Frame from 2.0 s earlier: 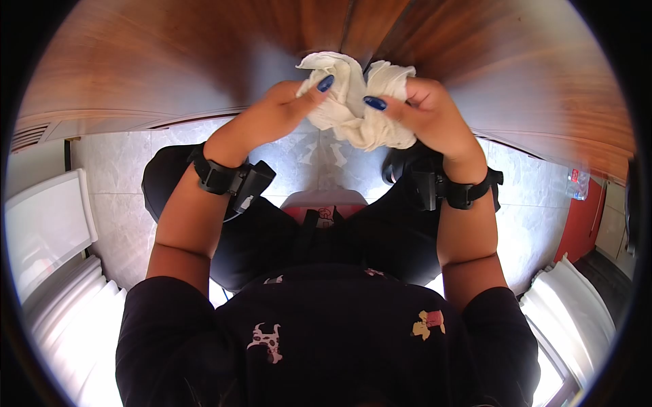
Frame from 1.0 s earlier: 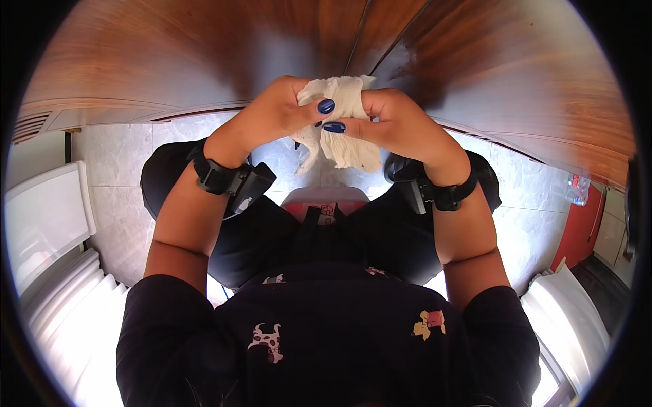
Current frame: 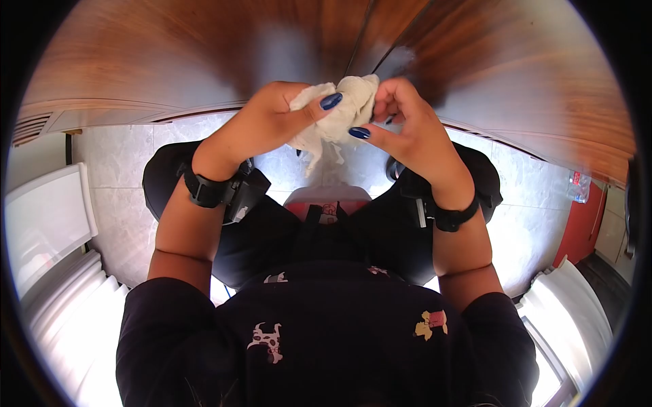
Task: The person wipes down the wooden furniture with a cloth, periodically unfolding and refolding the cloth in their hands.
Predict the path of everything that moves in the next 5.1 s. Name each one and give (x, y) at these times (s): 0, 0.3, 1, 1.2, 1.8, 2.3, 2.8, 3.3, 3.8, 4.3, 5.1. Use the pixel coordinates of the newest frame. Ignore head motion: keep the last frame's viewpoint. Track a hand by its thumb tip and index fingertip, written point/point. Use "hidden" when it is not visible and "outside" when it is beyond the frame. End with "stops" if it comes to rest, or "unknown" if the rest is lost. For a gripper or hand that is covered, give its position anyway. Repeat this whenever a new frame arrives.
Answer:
white cloth: (338, 114) (332, 123) (350, 98) (349, 102) (325, 108) (332, 132) (335, 119) (342, 148) (341, 148) (335, 114) (345, 114)
left hand: (333, 102)/(335, 114) (335, 105)/(336, 119) (304, 94)/(291, 103) (308, 99)/(292, 110) (313, 84)/(317, 99) (330, 101)/(328, 115) (320, 87)/(322, 97) (343, 126)/(345, 121) (320, 157)/(324, 148) (305, 107)/(303, 103) (320, 118)/(319, 105)
right hand: (360, 130)/(382, 107) (356, 101)/(378, 99) (395, 84)/(392, 91) (401, 91)/(398, 100) (370, 129)/(377, 122) (347, 131)/(352, 123) (383, 123)/(377, 118) (348, 137)/(347, 130) (338, 136)/(335, 122) (351, 117)/(365, 122) (361, 110)/(364, 110)

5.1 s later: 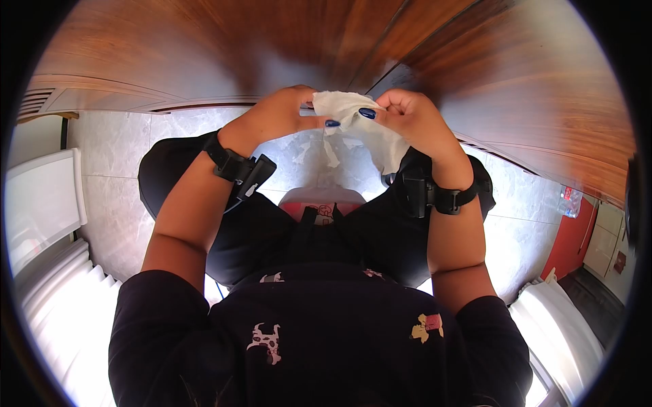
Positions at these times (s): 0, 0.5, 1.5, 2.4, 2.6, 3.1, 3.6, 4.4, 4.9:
white cloth: (354, 118) (351, 121) (355, 126) (353, 131) (354, 125) (350, 124) (335, 125) (333, 129) (340, 123)
left hand: (329, 119)/(328, 107) (329, 103)/(334, 106) (335, 108)/(339, 104) (342, 94)/(338, 103) (344, 99)/(340, 109) (342, 96)/(338, 106) (335, 92)/(329, 104) (329, 87)/(336, 87) (338, 91)/(345, 91)
right hand: (371, 115)/(373, 115) (376, 113)/(370, 100) (397, 114)/(383, 96) (368, 141)/(394, 144) (369, 143)/(388, 145) (358, 129)/(362, 124) (348, 124)/(353, 131) (347, 140)/(337, 134) (353, 109)/(349, 100)

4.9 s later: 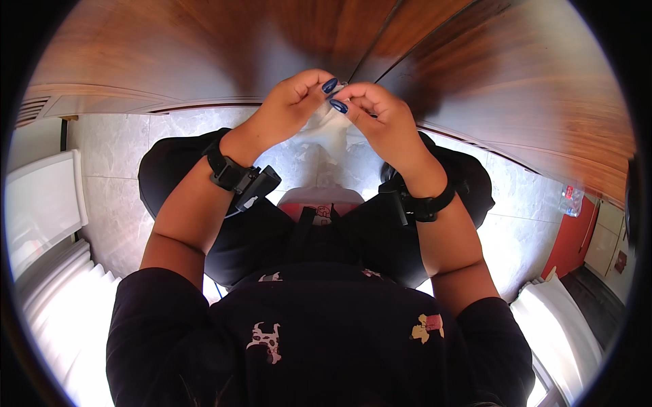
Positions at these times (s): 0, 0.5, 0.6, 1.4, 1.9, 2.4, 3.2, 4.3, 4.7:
white cloth: (330, 122) (341, 124) (340, 126) (345, 138) (347, 141) (349, 143) (384, 111) (454, 100) (500, 46)
left hand: (328, 89)/(336, 90) (323, 101)/(351, 67) (322, 106)/(350, 67) (325, 129)/(362, 85) (329, 130)/(366, 89) (325, 132)/(369, 94) (366, 123)/(369, 94) (400, 93)/(367, 78) outside
right hand: (342, 108)/(339, 98) (353, 110)/(357, 72) (354, 117)/(355, 77) (356, 115)/(356, 104) (358, 117)/(359, 104) (357, 118)/(359, 112) (418, 93)/(421, 86) (541, 89)/(543, 84) (595, 66)/(585, 56)

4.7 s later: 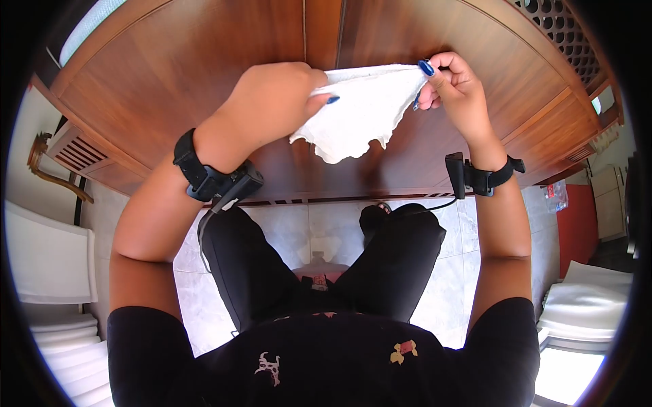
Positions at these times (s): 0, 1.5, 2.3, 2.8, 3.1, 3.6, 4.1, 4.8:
white cloth: (357, 110) outside outside (150, 17) (142, 26) (215, 107) (198, 20) (279, 129)
left hand: (329, 97)/(315, 91) (319, 46)/outside (428, 49)/outside (193, 26)/outside (185, 19)/outside (263, 127)/(230, 101) (275, 31)/outside (314, 163)/(301, 134)
right hand: (428, 70)/(423, 70) (254, 30)/outside (343, 21)/outside (167, 43)/(151, 14) (139, 50)/(117, 28) (235, 133)/(210, 119) (225, 53)/(198, 26) (293, 173)/(275, 156)

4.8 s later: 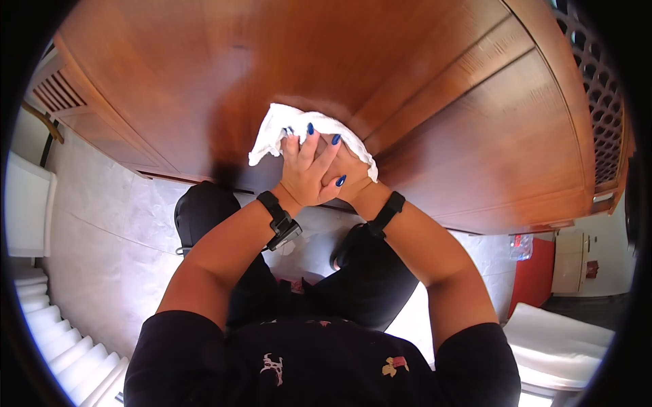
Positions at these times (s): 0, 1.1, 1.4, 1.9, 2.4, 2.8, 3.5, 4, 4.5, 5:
white cloth: (308, 126) (407, 155) (405, 151) (418, 150) (413, 177) (362, 165) (308, 187) (316, 152) (354, 123) (444, 177)
left hand: (339, 179)/(336, 144) (407, 194)/(429, 182) (383, 207)/(396, 192) (425, 155)/(407, 161) (460, 186)/(433, 164) (396, 184)/(378, 173) (318, 191)/(311, 192) (324, 166)/(312, 157) (381, 151)/(356, 145) (463, 215)/(437, 197)
right hand: (304, 178)/(289, 154) (383, 165)/(398, 144) (380, 167)/(391, 149) (416, 193)/(416, 180) (422, 166)/(418, 158) (352, 173)/(347, 167) (308, 200)/(306, 201) (316, 168)/(311, 166) (342, 151)/(341, 147) (423, 186)/(424, 180)

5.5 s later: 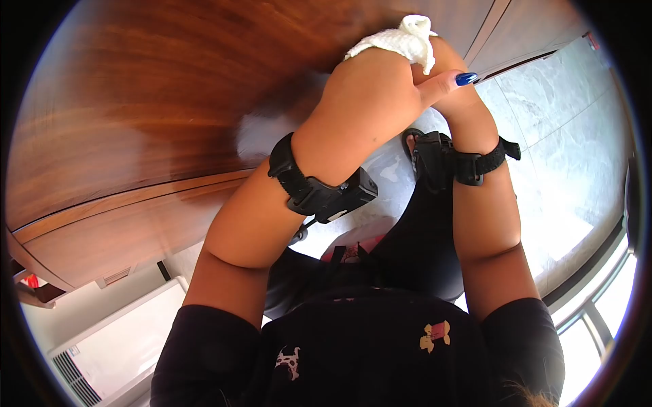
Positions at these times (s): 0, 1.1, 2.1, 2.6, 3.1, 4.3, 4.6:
white cloth: (399, 44) (138, 124) (86, 149) (67, 161) (182, 125) (449, 32) (404, 65)
left hand: (459, 85)/(412, 82) (127, 112)/(138, 93) outside (77, 159)/(112, 190) (207, 130)/(208, 172) (494, 67)/(456, 52) (444, 96)/(418, 80)
right hand: (389, 71)/(384, 56) (175, 153)/(175, 146) outside (115, 202)/(112, 196) (201, 169)/(207, 164) (428, 54)/(421, 42) (394, 92)/(391, 80)

